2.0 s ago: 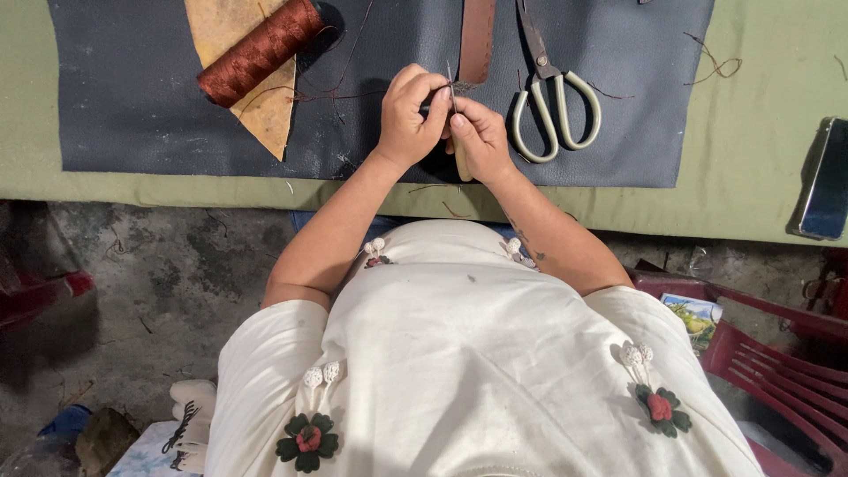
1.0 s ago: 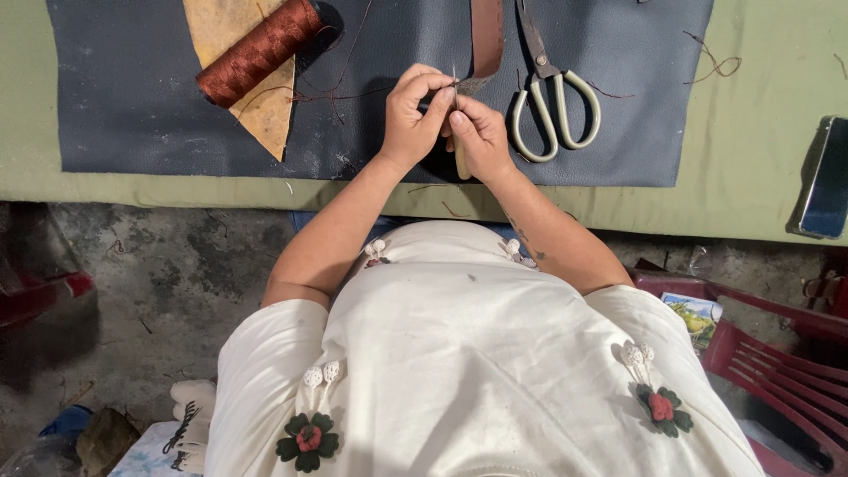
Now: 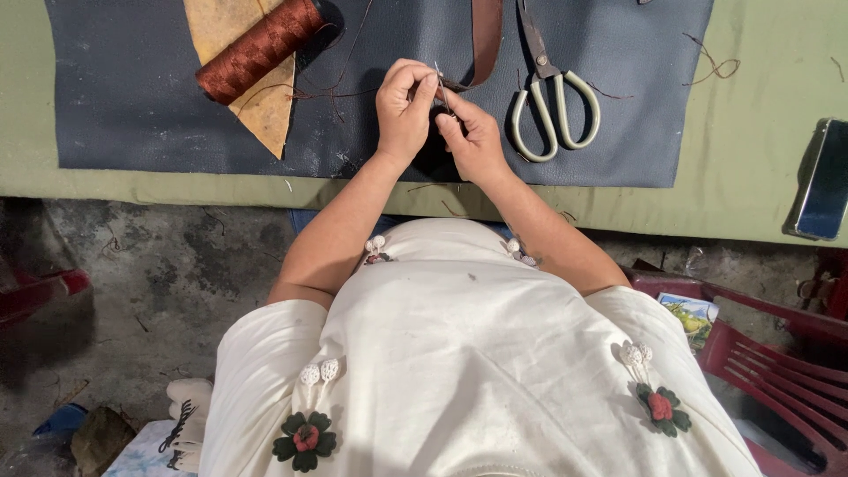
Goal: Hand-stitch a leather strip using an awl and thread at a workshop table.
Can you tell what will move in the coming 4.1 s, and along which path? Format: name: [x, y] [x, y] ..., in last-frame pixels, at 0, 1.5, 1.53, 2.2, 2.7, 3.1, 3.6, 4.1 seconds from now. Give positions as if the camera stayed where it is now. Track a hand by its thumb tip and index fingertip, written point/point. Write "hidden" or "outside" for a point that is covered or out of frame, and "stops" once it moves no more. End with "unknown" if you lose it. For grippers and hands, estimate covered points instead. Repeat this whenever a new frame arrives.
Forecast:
wooden-handled stitching awl: [456, 119] [465, 134] [464, 134] [467, 115] [492, 103] [589, 91] [667, 119] [466, 97]
brown leather strip: [484, 57] [487, 61] [487, 60] [486, 58] [488, 58] [491, 59] [491, 55] [494, 38]
length of brown thread: [358, 93] [357, 92] [357, 92] [426, 74] [456, 67] [521, 49] [554, 57] [521, 48]
right hand: [441, 116]/[436, 84] [450, 132]/[443, 93] [450, 131]/[443, 94] [461, 117]/[457, 106] [486, 106]/[481, 84] [594, 85]/[606, 43] [685, 80]/[700, 58] [427, 110]/[447, 58]

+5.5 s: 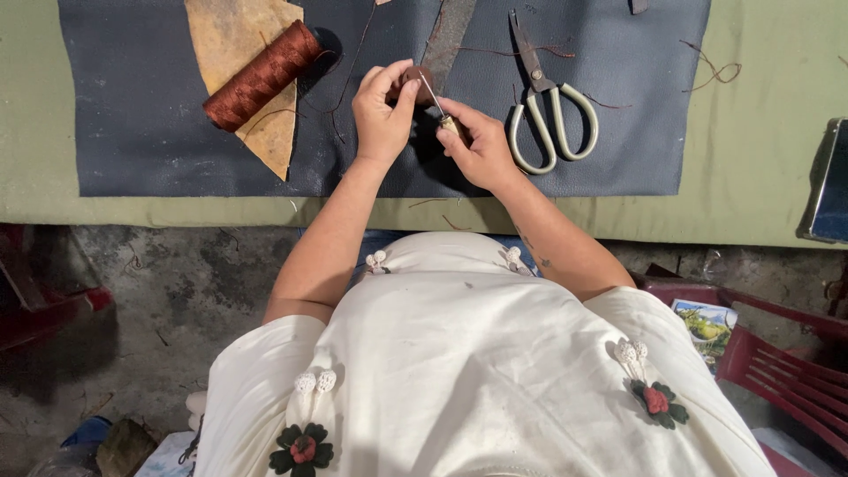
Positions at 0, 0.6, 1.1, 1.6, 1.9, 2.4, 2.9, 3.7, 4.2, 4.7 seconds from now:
left hand: [412, 82]/[412, 64] [408, 78]/[410, 62] [408, 77]/[410, 75] [410, 76]/[414, 66] [409, 75]/[415, 66] [415, 85]/[422, 80] [420, 91]/[427, 84] [419, 91]/[418, 81] [416, 89]/[416, 70] [415, 94]/[405, 75]

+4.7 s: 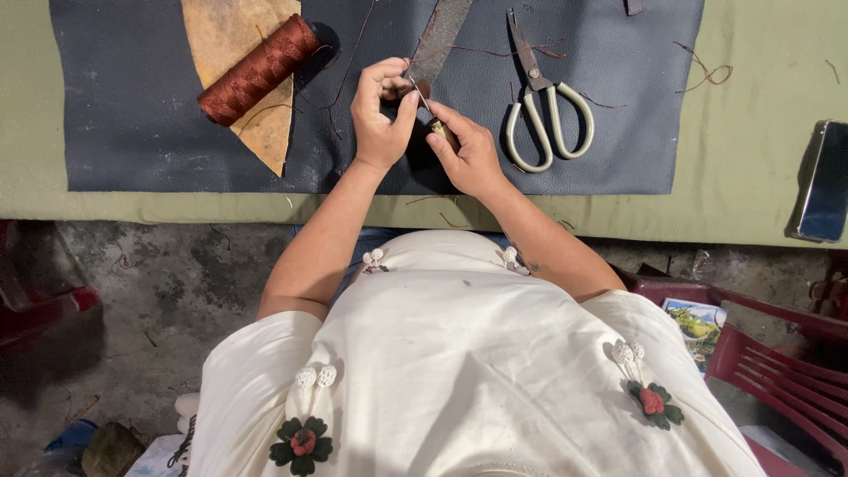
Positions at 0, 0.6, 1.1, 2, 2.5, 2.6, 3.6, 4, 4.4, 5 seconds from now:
length of brown thread: [470, 49] [470, 50] [471, 49] [472, 49] [472, 53] [472, 53] [470, 65] [470, 67] [469, 68] [475, 64]
left hand: [411, 93]/[402, 74] [407, 93]/[407, 66] [408, 103]/[423, 79] [410, 98]/[402, 50] [412, 100]/[422, 76] [415, 101]/[429, 89] [411, 93]/[398, 121] [406, 85]/[414, 82] [409, 94]/[411, 91] [407, 102]/[393, 59]
right hand: [431, 135]/[431, 102] [431, 135]/[429, 104] [429, 137]/[426, 106] [429, 137]/[426, 106] [430, 142]/[426, 113] [430, 142]/[426, 113] [433, 141]/[431, 117] stops

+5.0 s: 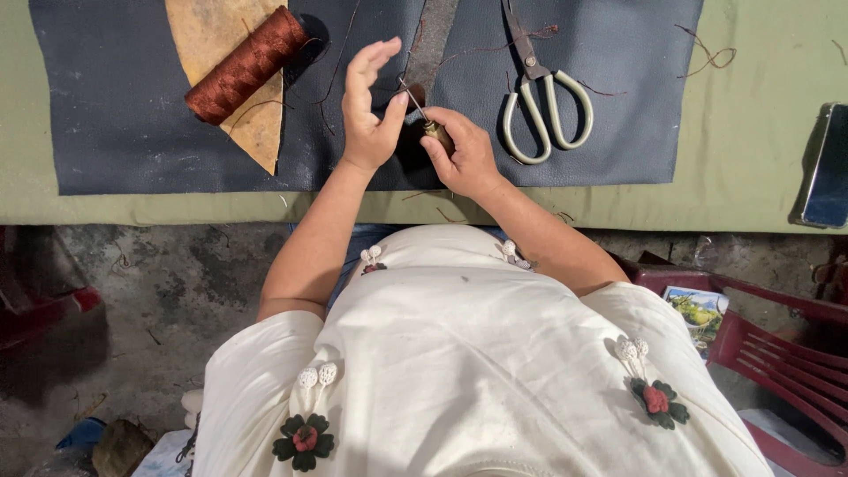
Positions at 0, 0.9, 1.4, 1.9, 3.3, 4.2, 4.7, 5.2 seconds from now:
left hand: [401, 93]/[384, 49] [415, 96]/[419, 82] [411, 95]/[411, 75] [405, 95]/[412, 70] [398, 70]/[408, 91] [407, 62]/[413, 87] [411, 68]/[416, 91] [413, 65]/[408, 84]
right hand: [427, 138]/[426, 113] [428, 139]/[429, 113] [430, 139]/[432, 115] [430, 137]/[430, 113] [426, 130]/[426, 107] [435, 130]/[427, 119] [445, 139]/[445, 114] [437, 138]/[435, 119]

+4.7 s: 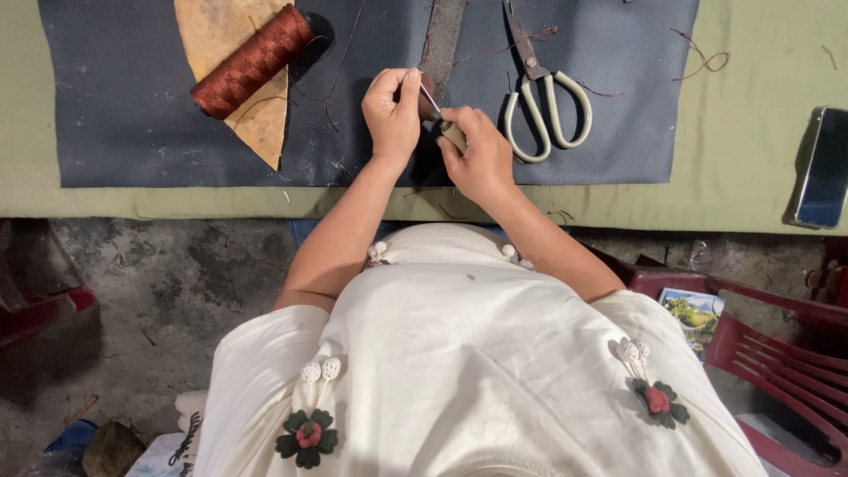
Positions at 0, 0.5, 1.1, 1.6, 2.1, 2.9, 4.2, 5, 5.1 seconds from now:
wooden-handled stitching awl: [445, 125] [441, 129] [441, 131] [437, 120] [438, 118] [437, 117] [435, 122] [460, 121] [480, 121]
brown leather strip: [436, 60] [439, 62] [439, 66] [440, 75] [442, 69] [440, 72] stops
length of brown thread: [474, 56] [474, 58] [474, 60] [474, 59] [476, 57] [475, 59] [477, 63] [429, 81] [445, 84]
left hand: [412, 71]/[417, 93] [414, 68]/[409, 86] [406, 75]/[407, 89] [394, 72]/[407, 73] [404, 79]/[414, 78] [403, 79]/[408, 98] [392, 80]/[402, 81] [400, 81]/[405, 91] [400, 81]/[405, 92]
right hand: [444, 142]/[445, 116] [437, 139]/[435, 122] [440, 143]/[430, 111] [437, 126]/[426, 110] [434, 127]/[432, 107] [433, 128]/[432, 110] [432, 132]/[429, 108] [454, 128]/[454, 105] [473, 129]/[473, 106]

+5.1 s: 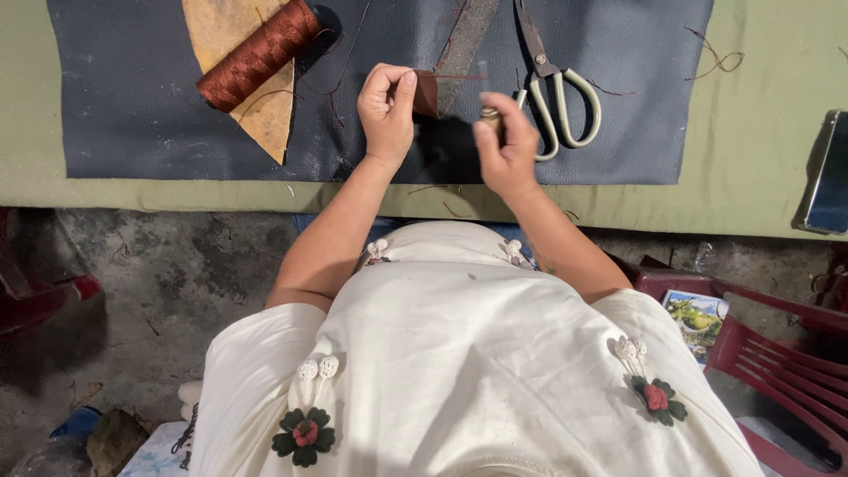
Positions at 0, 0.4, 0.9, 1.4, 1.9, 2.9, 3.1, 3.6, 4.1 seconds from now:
wooden-handled stitching awl: [489, 115] [666, 90] [584, 91] [480, 99] [466, 84] [467, 90] [477, 84] [481, 80] [456, 95]
length of brown thread: [454, 77] [554, 76] [479, 96] [452, 101] [442, 54] [444, 55] [448, 48] [452, 44] [440, 55]
left hand: [408, 73]/[413, 84] [406, 73]/[412, 82] [419, 77]/[422, 79] [416, 78]/[419, 80] [428, 84]/[427, 82] [428, 84]/[426, 86] [427, 85]/[412, 71] [434, 95]/[425, 87] [426, 84]/[424, 66]
right hand: [482, 123]/[483, 100] [654, 93]/[667, 66] [551, 91]/[558, 81] [454, 113]/[457, 99] [444, 98]/[451, 82] [443, 104]/[451, 103] [447, 95]/[449, 90] [451, 81]/[456, 80] [430, 102]/[429, 82]

